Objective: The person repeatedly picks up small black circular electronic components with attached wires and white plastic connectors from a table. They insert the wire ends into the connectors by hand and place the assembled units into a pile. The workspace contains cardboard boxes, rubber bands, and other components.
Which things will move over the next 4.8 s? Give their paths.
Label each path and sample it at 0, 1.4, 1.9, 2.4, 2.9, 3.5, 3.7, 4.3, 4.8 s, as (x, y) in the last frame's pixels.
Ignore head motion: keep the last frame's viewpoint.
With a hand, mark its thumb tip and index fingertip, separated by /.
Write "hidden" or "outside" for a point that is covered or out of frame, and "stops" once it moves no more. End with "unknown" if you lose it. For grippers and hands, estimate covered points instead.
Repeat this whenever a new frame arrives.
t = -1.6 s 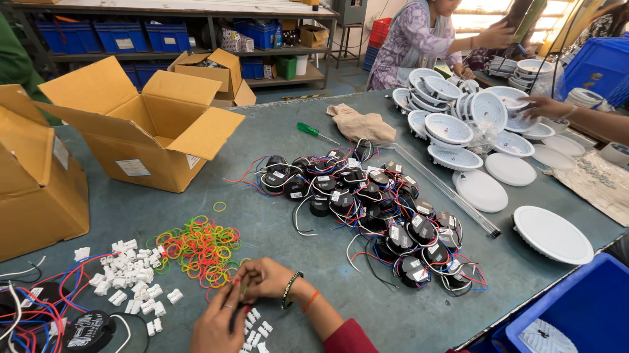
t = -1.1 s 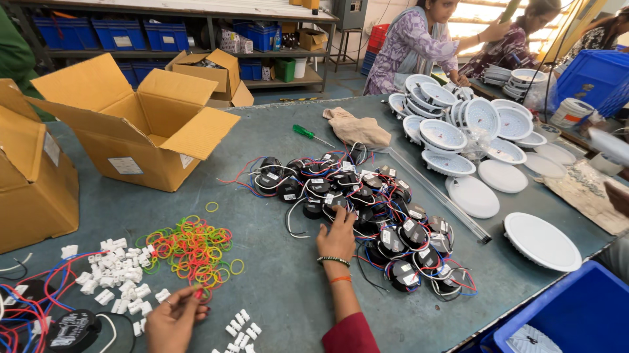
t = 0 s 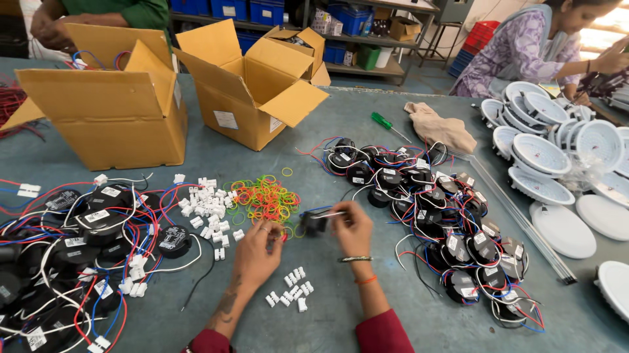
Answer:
black round component with wires: (313, 224) (318, 232) (235, 253) (197, 283) (198, 287) (201, 276) (202, 279) stops
white plastic connector: hidden hidden hidden hidden hidden (293, 267) (312, 240) (306, 248) (305, 247)
left hand: (281, 239)/(280, 231) (325, 243)/(322, 221) (243, 265)/(247, 240) (278, 259)/(292, 236) (284, 252)/(285, 251) (275, 246)/(273, 242) (279, 251)/(279, 249) (290, 254)/(288, 252) (292, 259)/(288, 246)
right hand: (333, 213)/(335, 211) (327, 218)/(328, 212) (309, 236)/(307, 232) (296, 249)/(293, 245) (300, 240)/(298, 234) (297, 274)/(291, 259) (310, 248)/(312, 236) (300, 250)/(298, 249) (308, 247)/(306, 245)

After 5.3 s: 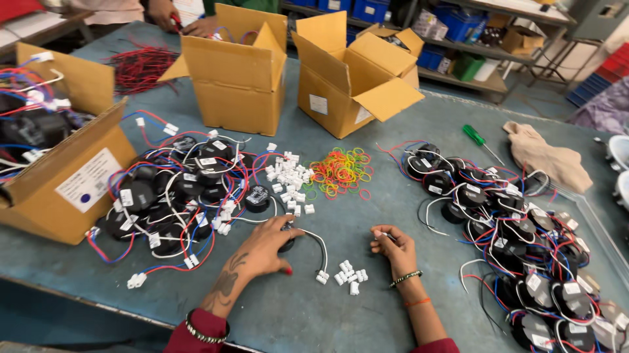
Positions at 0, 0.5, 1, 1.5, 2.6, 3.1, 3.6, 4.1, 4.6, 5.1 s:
black round component with wires: (285, 238) (263, 240) (264, 243) (264, 245) (276, 240) (277, 236) (275, 238) (277, 240) stops
white plastic connector: (322, 277) (279, 220) stops
white plastic connector: (379, 235) (383, 235) (382, 234) (376, 235) (369, 236) stops
left hand: (290, 270)/(304, 231) (276, 227)/(248, 233) (300, 260)/(288, 252) (312, 245)/(310, 239) (350, 233)/(353, 232) (350, 227)/(349, 226) (347, 228)/(349, 228) (350, 229)/(354, 227) (340, 230)/(357, 216) (347, 226)/(351, 224)
right hand: (378, 232)/(374, 230) (379, 231)/(375, 229) (379, 232)/(375, 228) (372, 235)/(367, 232) (363, 234)/(360, 233) (365, 236)/(361, 226) (363, 238)/(364, 224) (363, 237)/(362, 229) stops

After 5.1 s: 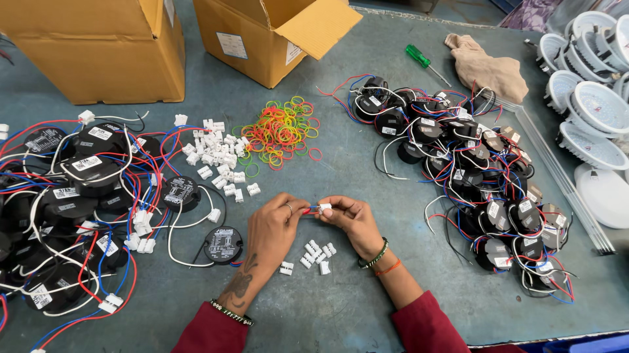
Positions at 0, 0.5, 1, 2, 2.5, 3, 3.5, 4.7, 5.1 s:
black round component with wires: (410, 151) (410, 151) (410, 151) (410, 151) (410, 151) (406, 151) (375, 206) hidden (231, 218)
left hand: (302, 208)/(306, 205) (305, 214)/(310, 211) (308, 216)/(309, 212) (72, 178)/(26, 144) (295, 214)/(301, 205) (300, 221)/(305, 214) (301, 213)/(305, 200) (250, 198)/(252, 184) (297, 222)/(307, 211)
right hand: (326, 212)/(320, 205) (325, 214)/(320, 208) (323, 214)/(318, 207) (339, 212)/(337, 208) (387, 189)/(388, 184) (386, 187)/(390, 188) (320, 240)/(307, 230) (322, 228)/(314, 219) (333, 218)/(340, 209)

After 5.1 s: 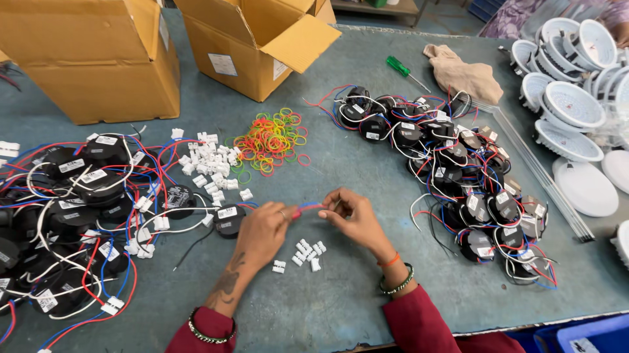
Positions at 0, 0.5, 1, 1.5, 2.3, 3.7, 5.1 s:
left hand: (288, 219)/(297, 209) (280, 202)/(285, 196) (288, 209)/(293, 204) (301, 220)/(302, 211) (304, 210)/(305, 203) (302, 208)/(304, 207) (299, 207)/(304, 204)
right hand: (321, 214)/(327, 207) (294, 258)/(288, 253) (316, 209)/(309, 207) (313, 212)/(306, 207) (326, 198)/(318, 198) (321, 201)/(312, 200) (323, 209)/(320, 199)

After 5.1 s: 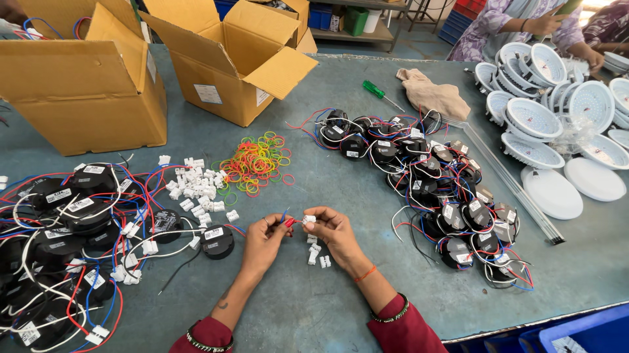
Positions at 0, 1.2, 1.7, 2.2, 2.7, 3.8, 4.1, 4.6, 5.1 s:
white plastic connector: hidden (328, 233) (328, 233) (328, 233) (328, 233) (305, 224) stops
left hand: (287, 224)/(291, 221) (294, 232)/(298, 230) (292, 234)/(297, 232) (294, 233)/(297, 232) (288, 234)/(293, 234) (287, 226)/(291, 219) (284, 226)/(289, 220) (285, 228)/(291, 222) (290, 225)/(293, 224)
right hand: (310, 224)/(307, 214) (324, 260)/(323, 228) (363, 306)/(355, 287) (415, 331)/(402, 310) (341, 255)/(336, 241) (305, 223)/(300, 222) (307, 223)/(300, 220) (305, 227)/(302, 224) (300, 229)/(300, 223)

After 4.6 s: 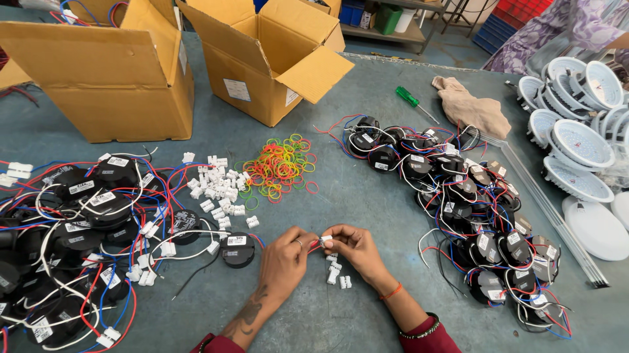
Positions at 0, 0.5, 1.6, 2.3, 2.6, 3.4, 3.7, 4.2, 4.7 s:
black round component with wires: (184, 227) (184, 227) (184, 227) (184, 227) (162, 241) (156, 247) (159, 247) stops
left hand: (307, 243)/(315, 237) (313, 241)/(316, 239) (154, 231)/(154, 216) (255, 235)/(248, 217) (179, 264)/(186, 234) (185, 246)/(185, 240) (211, 230)/(210, 212) (225, 203)/(206, 188) (235, 171)/(217, 153)
right hand: (327, 242)/(323, 237) (323, 244)/(322, 237) (322, 267)/(319, 240) (326, 264)/(323, 241) (326, 263)/(321, 241) (327, 261)/(322, 240) (328, 263)/(322, 242) (328, 262)/(322, 241) (326, 257)/(320, 237)

